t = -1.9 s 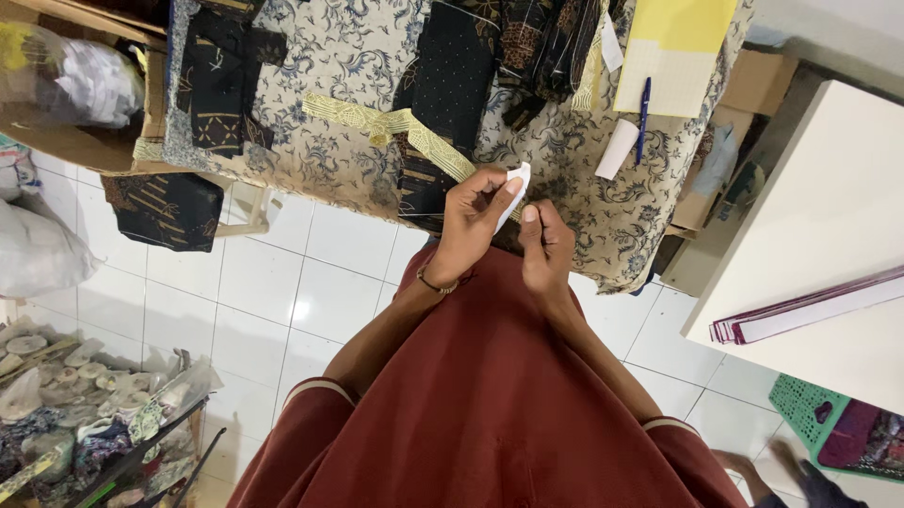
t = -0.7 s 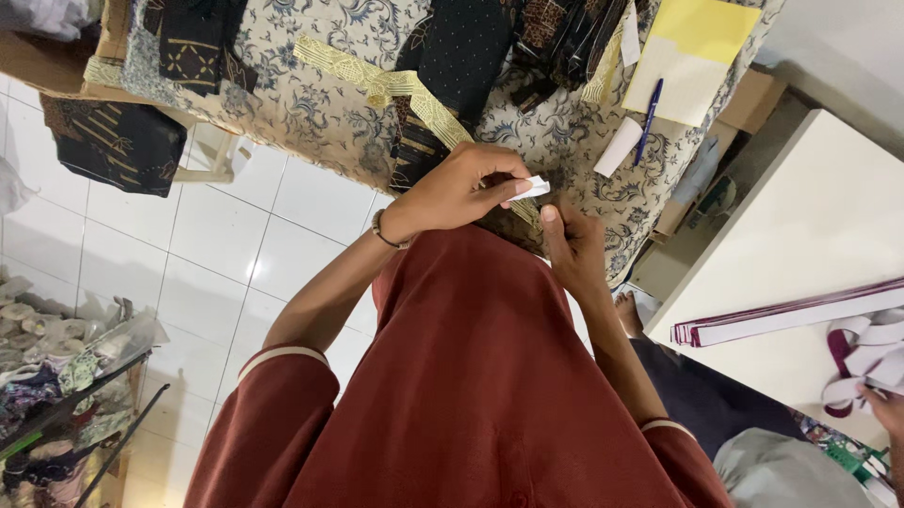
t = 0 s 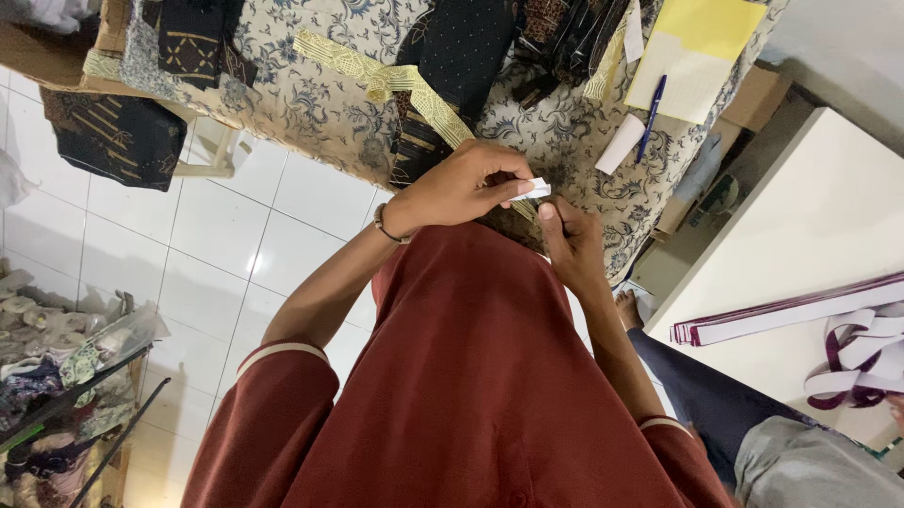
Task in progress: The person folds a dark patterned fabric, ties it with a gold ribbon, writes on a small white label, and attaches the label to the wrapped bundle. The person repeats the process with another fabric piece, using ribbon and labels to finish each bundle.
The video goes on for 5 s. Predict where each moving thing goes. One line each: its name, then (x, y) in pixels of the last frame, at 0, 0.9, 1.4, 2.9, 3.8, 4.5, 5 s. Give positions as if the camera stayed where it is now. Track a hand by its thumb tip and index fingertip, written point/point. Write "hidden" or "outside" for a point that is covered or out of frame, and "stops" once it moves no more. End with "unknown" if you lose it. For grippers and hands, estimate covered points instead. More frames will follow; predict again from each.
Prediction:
small white paper label: (533, 189) (526, 198) (516, 165) (367, 139) (307, 131) (314, 144) (316, 147)
gold patterned ribbon: (427, 97) (427, 97) (427, 97) (451, 94) (381, 82) (379, 90) (375, 93)
small thread snips: (547, 203) (548, 220) (544, 205) (548, 180) stops
left hand: (533, 189)/(529, 193) (526, 195)/(517, 198) (514, 168)/(514, 178) (367, 128)/(367, 138) (303, 142)/(295, 101) (310, 160)/(305, 128) (321, 148)/(316, 140)
right hand: (546, 208)/(548, 237) (534, 212)/(546, 238) (548, 209)/(554, 232) (471, 174)/(471, 179) (316, 139)/(325, 139) (328, 148)/(339, 104) (347, 137)/(357, 104)

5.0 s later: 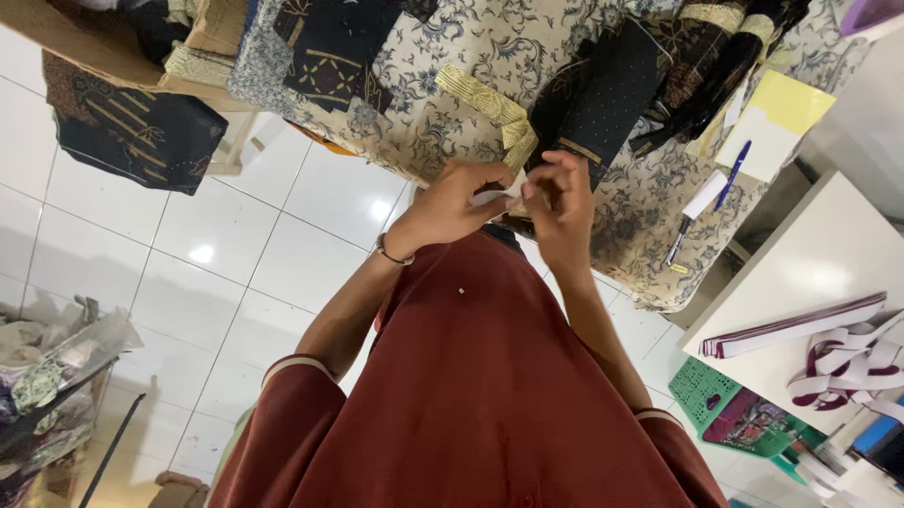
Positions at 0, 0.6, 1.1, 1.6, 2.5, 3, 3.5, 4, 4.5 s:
small white paper label: (500, 193) (494, 188) (493, 189) (494, 191) (515, 203) (501, 189) (533, 216) (590, 225) hidden
gold patterned ribbon: (514, 127) (524, 123) (527, 120) (526, 119) (520, 128) (509, 147) (596, 240) (655, 256) (622, 252)
left hand: (517, 200)/(511, 190) (506, 193)/(510, 185) (495, 196)/(501, 180) (492, 200)/(496, 173) (504, 208)/(504, 203) (486, 202)/(486, 193) (511, 232)/(518, 208) (587, 230)/(606, 212) (591, 250)/(603, 232)
right hand: (528, 185)/(550, 156) (515, 192)/(520, 184) (513, 193)/(514, 185) (515, 201)/(515, 202) (517, 211)/(520, 213) (650, 245)/(643, 239) (810, 391)/(816, 386) outside (601, 252)/(620, 214)

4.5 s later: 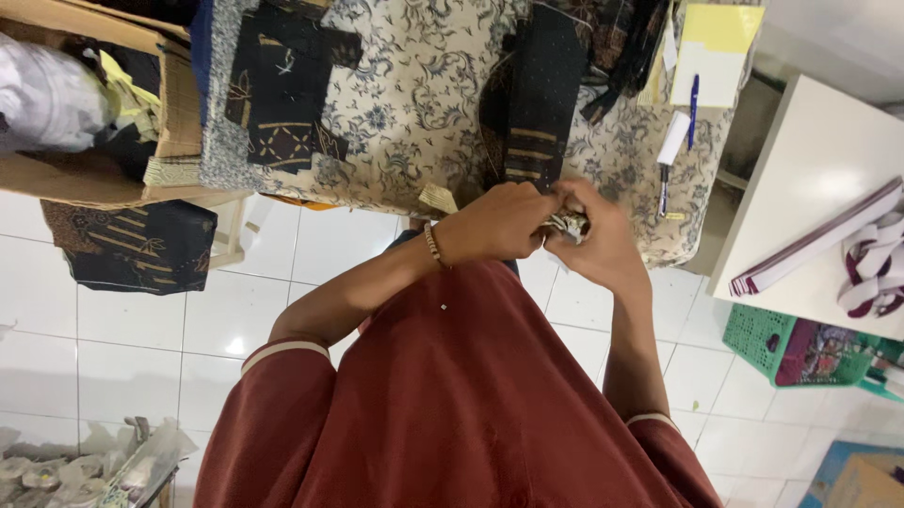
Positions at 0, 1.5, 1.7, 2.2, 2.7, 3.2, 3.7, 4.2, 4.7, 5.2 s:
small white paper label: hidden (501, 217) (517, 216) (523, 212) (529, 225) (535, 238) (524, 258) (500, 250) (509, 200) (522, 189)
gold patterned ribbon: (562, 224) (474, 192) (476, 201) (444, 166) (479, 206) (440, 177) (453, 189) (487, 230) (495, 194) (453, 196)
left hand: (544, 234)/(548, 214) (499, 204)/(496, 203) (509, 219)/(510, 213) (402, 157)/(396, 166) (525, 242)/(533, 127) (537, 244)/(532, 219) (527, 254)/(524, 259) (508, 248)/(507, 246) (478, 180)/(457, 181) (448, 165)/(447, 166)
right hand: (551, 232)/(552, 194) (534, 263)/(547, 180) (490, 225)/(484, 186) (510, 184)/(503, 187) (518, 219)/(508, 209) (519, 253)/(528, 184) (557, 253)/(553, 180) (555, 254)/(559, 249) (583, 224)/(585, 217) (457, 209)/(448, 212)

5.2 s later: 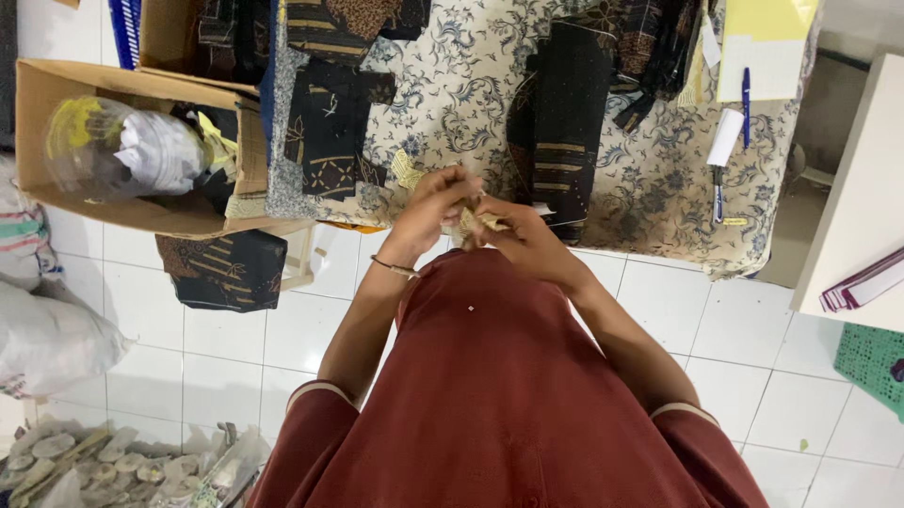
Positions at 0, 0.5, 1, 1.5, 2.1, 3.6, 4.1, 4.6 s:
small white paper label: (541, 209) hidden hidden hidden (544, 182) hidden (642, 215) (645, 155)
gold patterned ribbon: (475, 219) (475, 203) (485, 167) (494, 197) (489, 213) (450, 209) (557, 194) (507, 185)
folded dark patterned fabric: (564, 127) (564, 127) (564, 127) (564, 127) hidden (578, 103) (865, 37) (616, 88)
left hand: (472, 189)/(471, 190) (491, 204)/(494, 189) (483, 179)/(486, 179) (489, 191)/(486, 206) (460, 192)/(447, 203) (554, 253)/(546, 267) (650, 162)/(630, 180) (525, 160)/(512, 173)
right hand: (475, 232)/(466, 234) (504, 187)/(489, 189) (509, 201)/(528, 147) (508, 203)/(518, 150) (609, 168)/(619, 159) (580, 128)/(575, 129) outside (585, 139)/(588, 142)

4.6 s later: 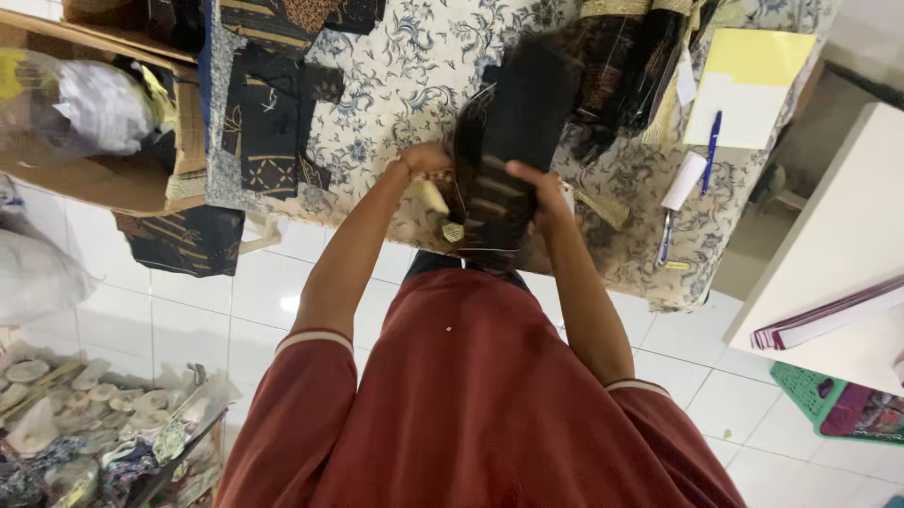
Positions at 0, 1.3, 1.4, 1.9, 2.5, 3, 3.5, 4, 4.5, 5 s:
small white paper label: (568, 195) (614, 262) (622, 263) (572, 258) (515, 207) (513, 226) hidden hidden hidden hidden
gold patterned ribbon: (435, 198) (565, 215) (567, 215) (491, 189) (515, 195) (523, 198) (506, 195) (513, 187) (520, 186) (530, 189)
folded dark patterned fabric: (514, 148) (500, 183) (500, 183) (500, 183) (500, 183) (500, 183) (500, 183) (500, 183) (500, 183) (513, 179)
left hand: (456, 175)/(442, 185) (447, 159)/(449, 168) (440, 165)/(453, 173) (521, 189)/(523, 206) (538, 205)/(554, 232) (546, 210)/(547, 230) (547, 206)/(548, 228) (547, 190)/(538, 221) (546, 197)/(547, 204) (538, 233)/(535, 234)
right hand: (507, 171)/(519, 167) (609, 225)/(605, 216) (619, 232)/(615, 218) (554, 223)/(552, 215) (539, 143)/(535, 168) (526, 193)/(533, 215) (523, 211)/(540, 205) (551, 203)/(537, 172) (546, 172)/(558, 161) (567, 137)/(565, 132)

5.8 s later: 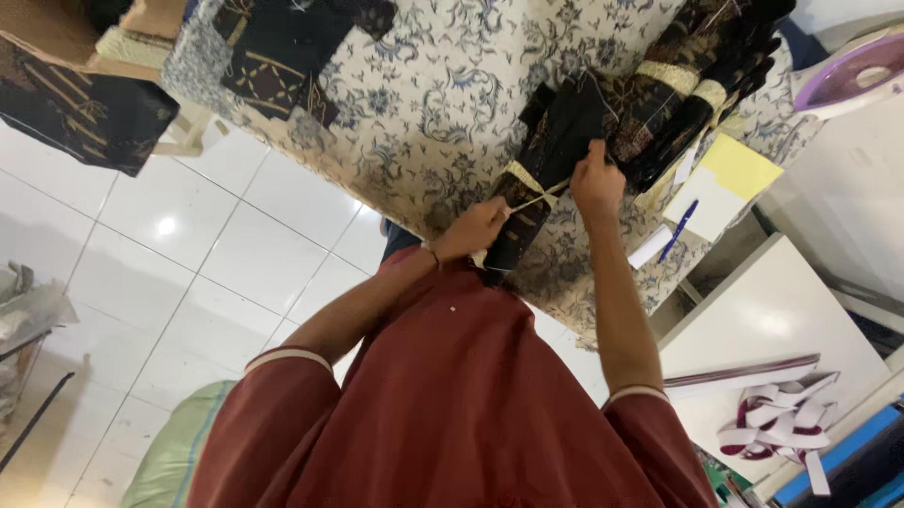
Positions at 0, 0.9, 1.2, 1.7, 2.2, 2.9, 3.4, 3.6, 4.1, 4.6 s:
small white paper label: hidden (579, 198) (542, 135) (580, 125) (567, 171) (550, 198) (495, 123) (483, 121) (530, 63) outside
gold patterned ribbon: (534, 183) (515, 159) (572, 143) (548, 148) (569, 155) (555, 174) (522, 171) (526, 163) (636, 3) (625, 18)
folded dark patterned fabric: (547, 169) (543, 154) (543, 154) (543, 154) (543, 154) (543, 154) (538, 161) (539, 154) (643, 21) (631, 44)
left hand: (507, 210)/(505, 217) (556, 185)/(549, 183) (555, 160)/(560, 146) (557, 165)/(560, 145) (525, 177)/(557, 144) (530, 184)/(535, 173) (532, 153)/(508, 135) (549, 148)/(508, 121) (636, 40)/outside (529, 164)/(523, 140)
right hand: (587, 158)/(593, 145) (568, 159)/(578, 145) (599, 103)/(614, 75) (547, 170)/(593, 133) (542, 180)/(549, 170) (552, 190)/(557, 169) (543, 183)/(542, 187) (514, 185)/(541, 174) (623, 50)/(685, 43) (632, 216)/(642, 207)

